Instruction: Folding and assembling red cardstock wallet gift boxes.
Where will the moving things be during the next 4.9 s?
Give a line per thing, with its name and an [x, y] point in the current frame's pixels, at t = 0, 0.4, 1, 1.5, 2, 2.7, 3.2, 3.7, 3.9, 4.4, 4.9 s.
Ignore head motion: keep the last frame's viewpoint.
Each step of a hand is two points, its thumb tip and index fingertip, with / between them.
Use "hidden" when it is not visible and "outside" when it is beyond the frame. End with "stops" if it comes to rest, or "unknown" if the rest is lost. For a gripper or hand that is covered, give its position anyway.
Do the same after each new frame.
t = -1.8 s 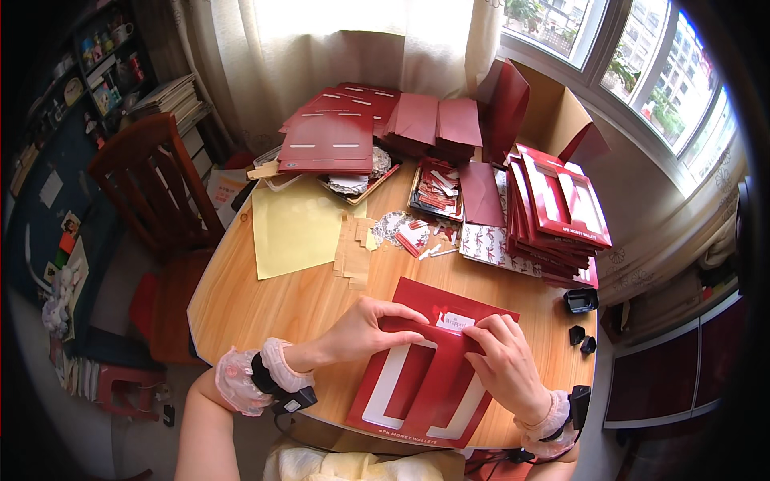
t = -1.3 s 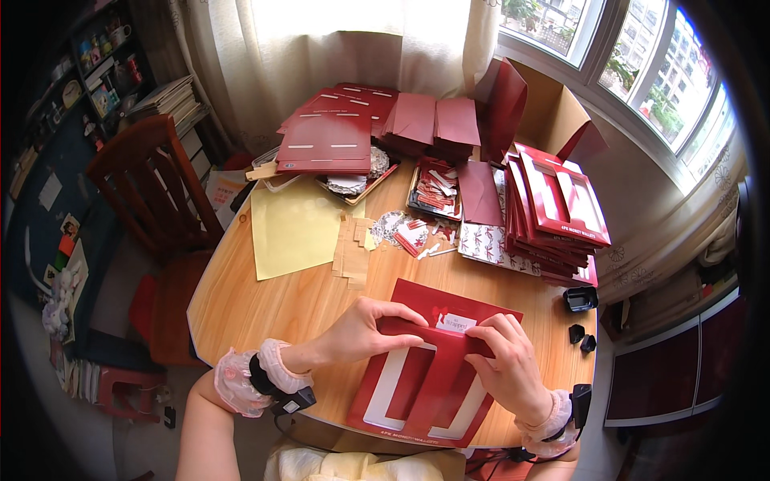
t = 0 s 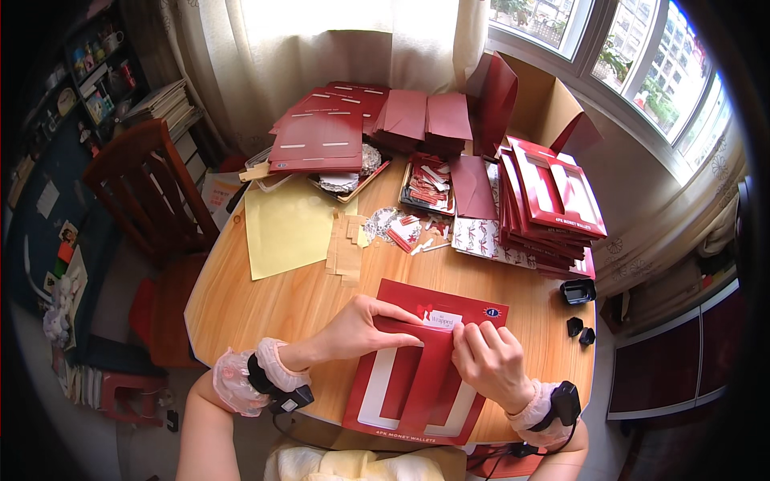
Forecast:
right hand: [467, 340]/[465, 328] [464, 348]/[468, 325] [465, 356]/[472, 337] [476, 355]/[486, 332] [485, 355]/[490, 340] [486, 347]/[488, 335] [475, 345]/[475, 328] [499, 319]/[495, 309] [491, 330]/[485, 318] [471, 346]/[468, 329] [466, 350]/[458, 331]

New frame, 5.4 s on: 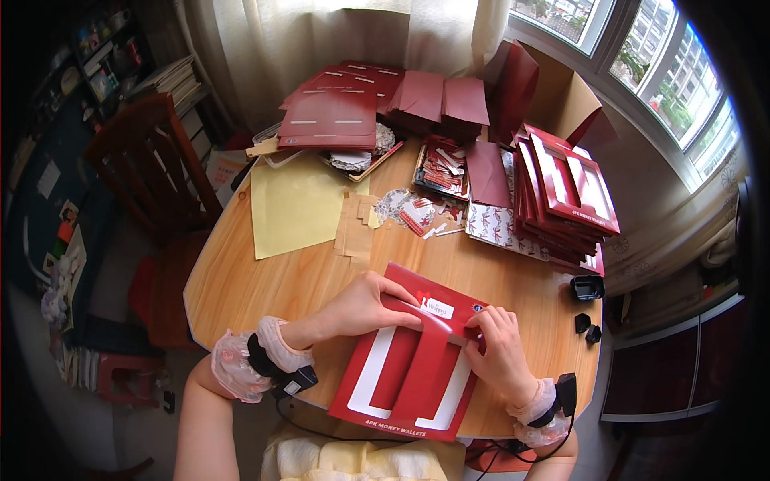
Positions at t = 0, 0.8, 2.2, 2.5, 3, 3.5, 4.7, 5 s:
right hand: [474, 342]/[473, 327] [456, 345]/[464, 328] [476, 338]/[491, 324] [474, 340]/[491, 328] [474, 337]/[490, 324] [476, 336]/[489, 319] [465, 333]/[465, 326] [464, 334]/[464, 323]

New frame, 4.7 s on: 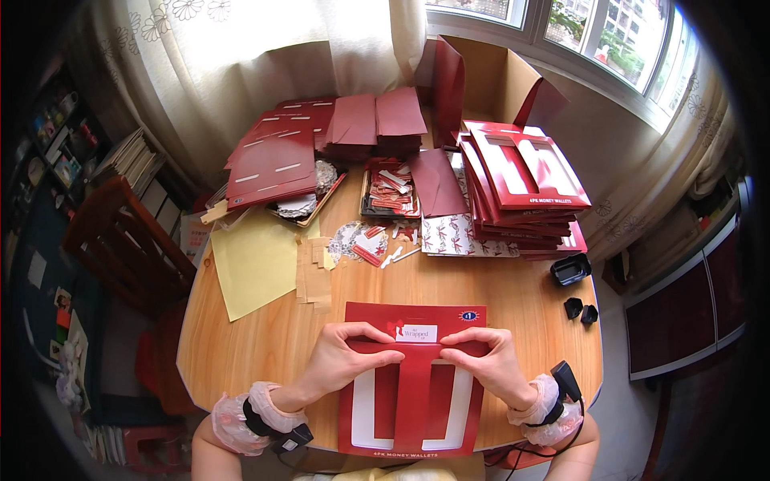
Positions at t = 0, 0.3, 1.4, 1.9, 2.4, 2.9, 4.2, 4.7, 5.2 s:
red cardstock money wallet box with two windows: [413, 382] [416, 382] [426, 376] [431, 363] [428, 359] [430, 359] [426, 354] [419, 362] [418, 366]
left hand: [398, 359]/[393, 345] [399, 357]/[393, 345] [399, 323]/[396, 316] [401, 324]/[404, 316] [405, 343]/[397, 340] [407, 350]/[398, 332] [406, 349]/[391, 334] [411, 374]/[413, 361] [405, 369]/[424, 355]
right hand: [444, 353]/[442, 345] [444, 354]/[442, 342] [441, 320]/[439, 320] [436, 300]/[439, 287] [439, 365]/[434, 344] [437, 371]/[434, 356] [448, 372]/[452, 363] [435, 380]/[441, 370] [441, 384]/[437, 374]

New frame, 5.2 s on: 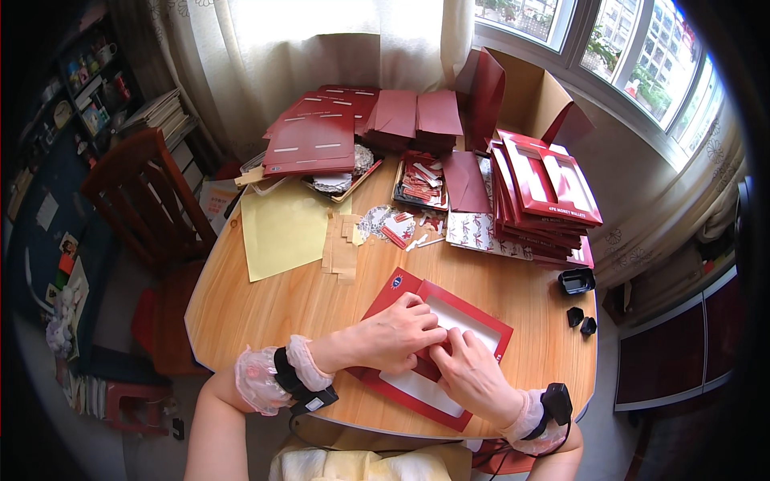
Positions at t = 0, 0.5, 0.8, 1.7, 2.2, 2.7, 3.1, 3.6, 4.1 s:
left hand: [414, 351]/[435, 338] [409, 353]/[431, 343] [417, 363]/[424, 346] [398, 319]/[393, 312] [404, 319]/[402, 316] [405, 317]/[395, 316] [405, 317]/[392, 302] [399, 354]/[364, 335] [383, 341]/[349, 316]
right hand: [446, 370]/[444, 359] [447, 368]/[443, 360] [443, 372]/[442, 362] [427, 371]/[438, 364] [430, 372]/[436, 366] unknown

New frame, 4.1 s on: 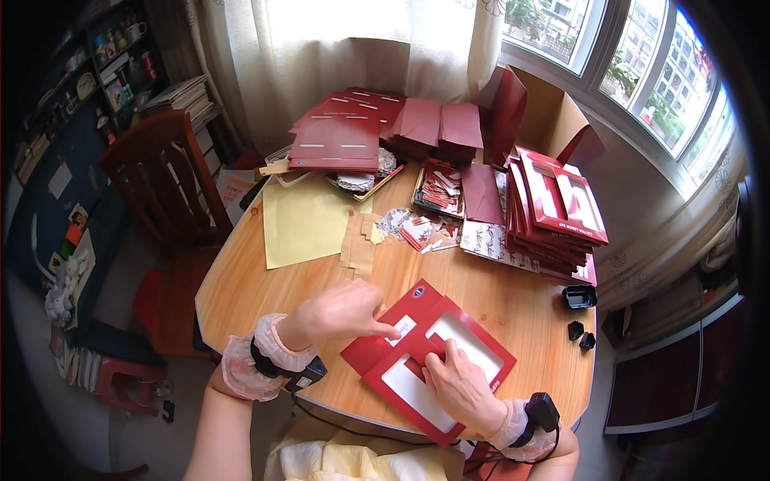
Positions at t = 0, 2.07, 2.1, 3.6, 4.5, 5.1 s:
left hand: [394, 336]/[362, 310] [431, 327]/[425, 319] [432, 326]/[425, 319] unknown
right hand: [427, 372]/[437, 369] [437, 341]/[442, 321] [438, 338]/[443, 321] [492, 317]/[495, 315] [443, 323]/[445, 320] [445, 322]/[449, 319]

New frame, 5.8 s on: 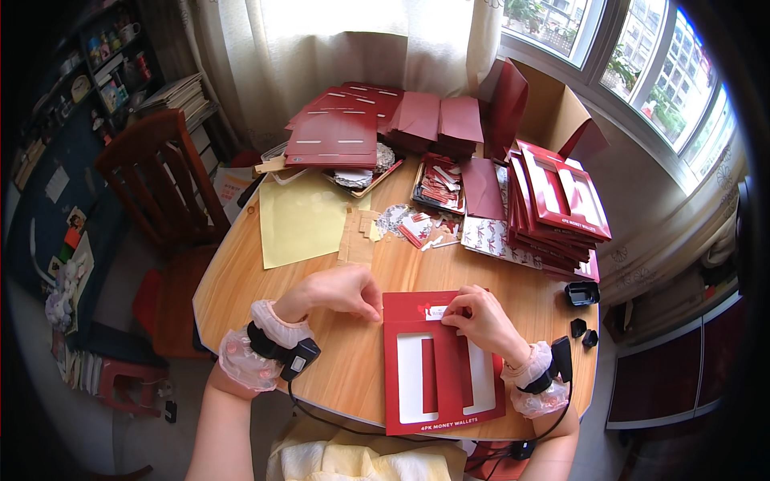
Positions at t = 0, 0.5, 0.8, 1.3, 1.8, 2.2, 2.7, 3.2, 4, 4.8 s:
red cardstock money wallet box with two windows: [444, 362] [447, 361] [446, 360] [445, 350] [443, 335] [420, 333] [425, 332] [420, 338] [432, 327] [395, 334]
left hand: [375, 323]/[373, 315] [382, 328]/[381, 317] [385, 323]/[372, 316] [395, 285]/[380, 292] [391, 240]/[402, 252] [398, 258]/[414, 277] [402, 261]/[411, 287] [394, 271]/[405, 286] [400, 245]/[410, 284] [378, 261]/[391, 234]
right hand: [446, 321]/[450, 317] [456, 321]/[461, 317] [484, 333]/[488, 314] [473, 322]/[479, 313] [471, 317]/[475, 311] [459, 318]/[467, 318] [461, 320]/[468, 320] [459, 316]/[465, 313] [460, 321]/[459, 317] [428, 326]/[406, 291]

